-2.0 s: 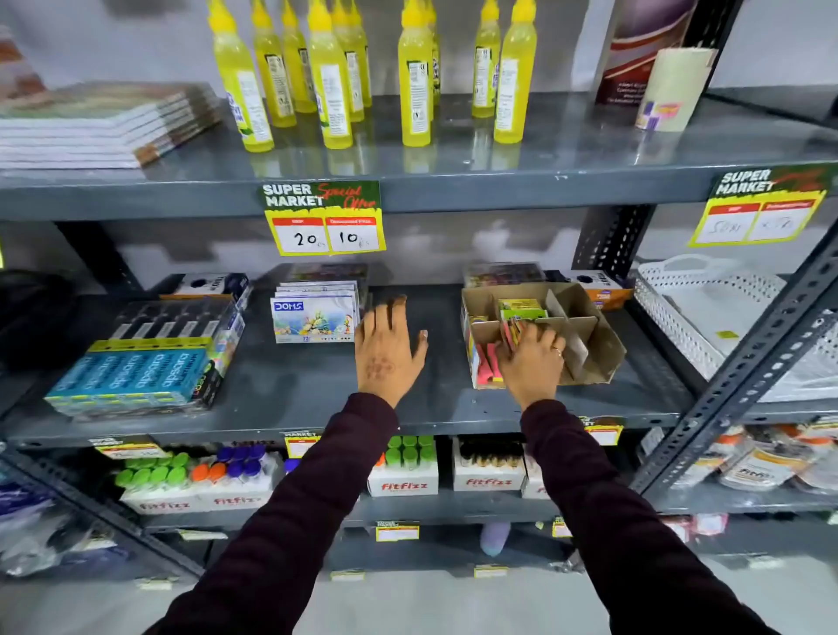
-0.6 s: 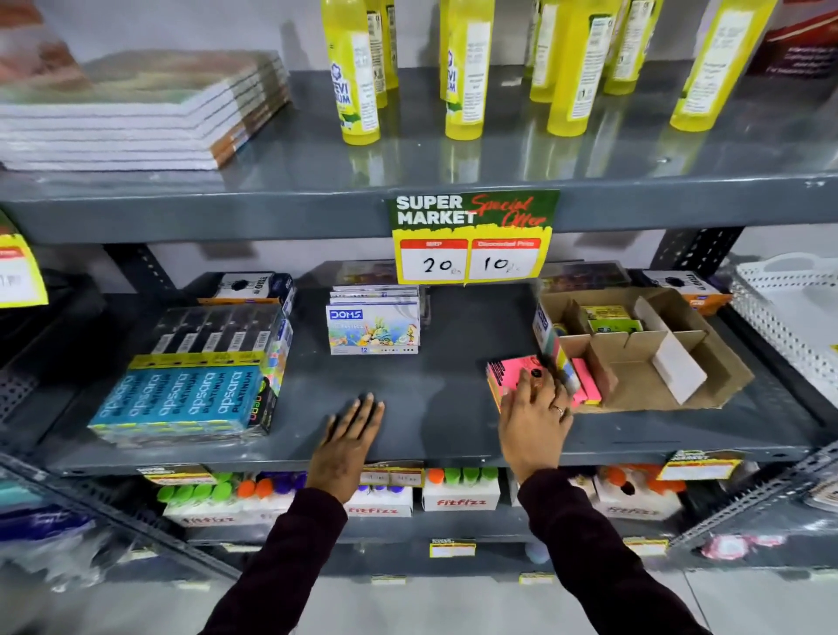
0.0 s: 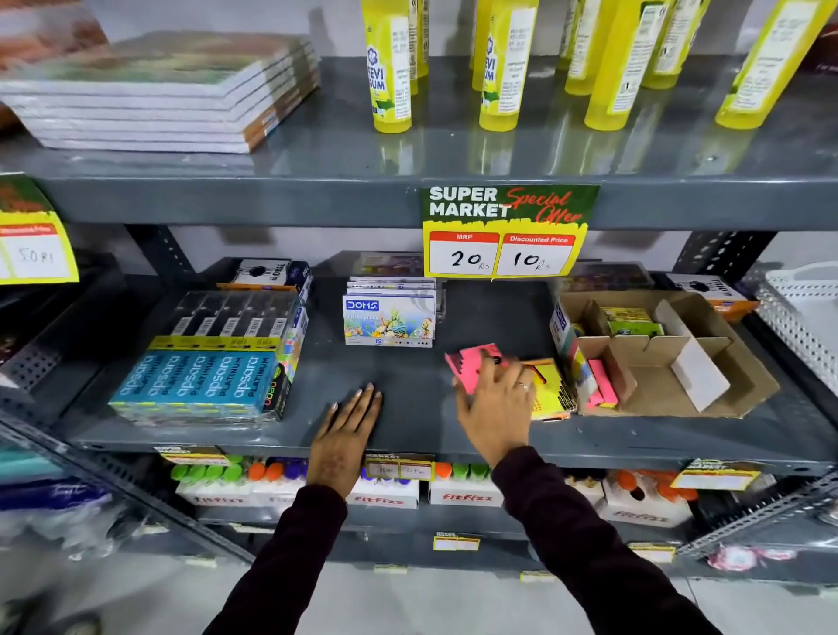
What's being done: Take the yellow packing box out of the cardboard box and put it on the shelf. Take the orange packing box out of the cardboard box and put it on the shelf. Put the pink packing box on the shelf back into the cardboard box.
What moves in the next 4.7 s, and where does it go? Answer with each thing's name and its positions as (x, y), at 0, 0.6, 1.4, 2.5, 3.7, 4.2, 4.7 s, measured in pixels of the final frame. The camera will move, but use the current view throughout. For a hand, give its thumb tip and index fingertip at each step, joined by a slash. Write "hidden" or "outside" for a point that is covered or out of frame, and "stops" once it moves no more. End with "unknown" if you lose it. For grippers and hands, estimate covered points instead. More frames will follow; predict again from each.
pink packing box: (474, 365) (433, 384) stops
yellow packing box: (543, 388) (547, 387) (467, 338) (480, 353) hidden hidden hidden
orange packing box: hidden hidden (539, 382) (467, 421) (473, 419) stops
yellow packing box: hidden hidden hidden (536, 389) (471, 347) (477, 352) (477, 352)
pink packing box: hidden hidden hidden hidden (543, 391) (528, 386) (440, 378)
right hand: (460, 385)/(490, 366) (465, 381)/(501, 358) (451, 348)/(476, 331) (455, 433)/(477, 409) (455, 364)/(487, 337) (506, 405)/(548, 380) (431, 380)/(467, 338)

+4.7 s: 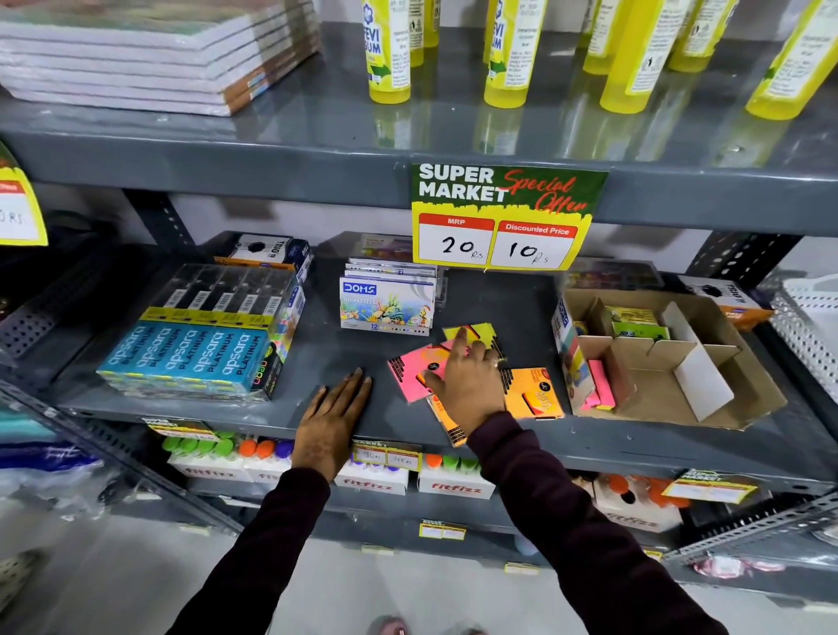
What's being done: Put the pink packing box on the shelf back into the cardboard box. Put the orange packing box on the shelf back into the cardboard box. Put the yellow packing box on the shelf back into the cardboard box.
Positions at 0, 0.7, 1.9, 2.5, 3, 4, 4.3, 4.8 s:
pink packing box: (433, 368) (418, 370) (418, 370) (418, 370) (418, 370) (464, 350) (640, 353) (655, 380)
orange packing box: (530, 393) (528, 393) (456, 397) (655, 362) (643, 389) (650, 394) hidden hidden
right hand: (423, 369)/(464, 329) (488, 378)/(530, 357) (434, 417)/(490, 370) (625, 358)/(668, 371) (640, 374)/(660, 376) (456, 376)/(496, 348) (611, 372)/(670, 367) (633, 384)/(659, 389)

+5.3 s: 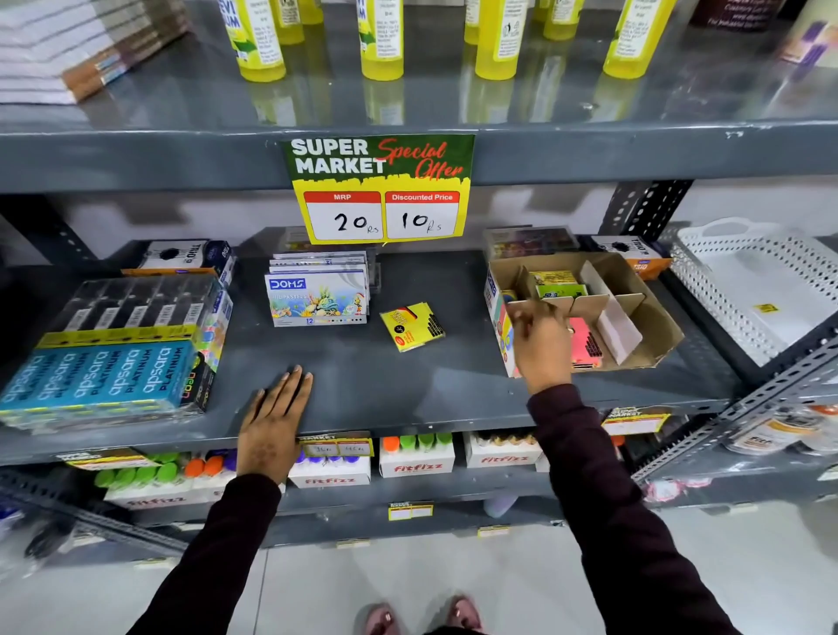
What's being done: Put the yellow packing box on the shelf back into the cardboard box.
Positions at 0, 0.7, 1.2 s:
yellow packing box: (412, 326) (411, 326) (578, 307)
left hand: (282, 451)/(304, 382) (273, 437)/(302, 376) (274, 439)/(302, 378)
right hand: (523, 314)/(528, 305) (401, 344)/(445, 314) (556, 327)/(610, 322)

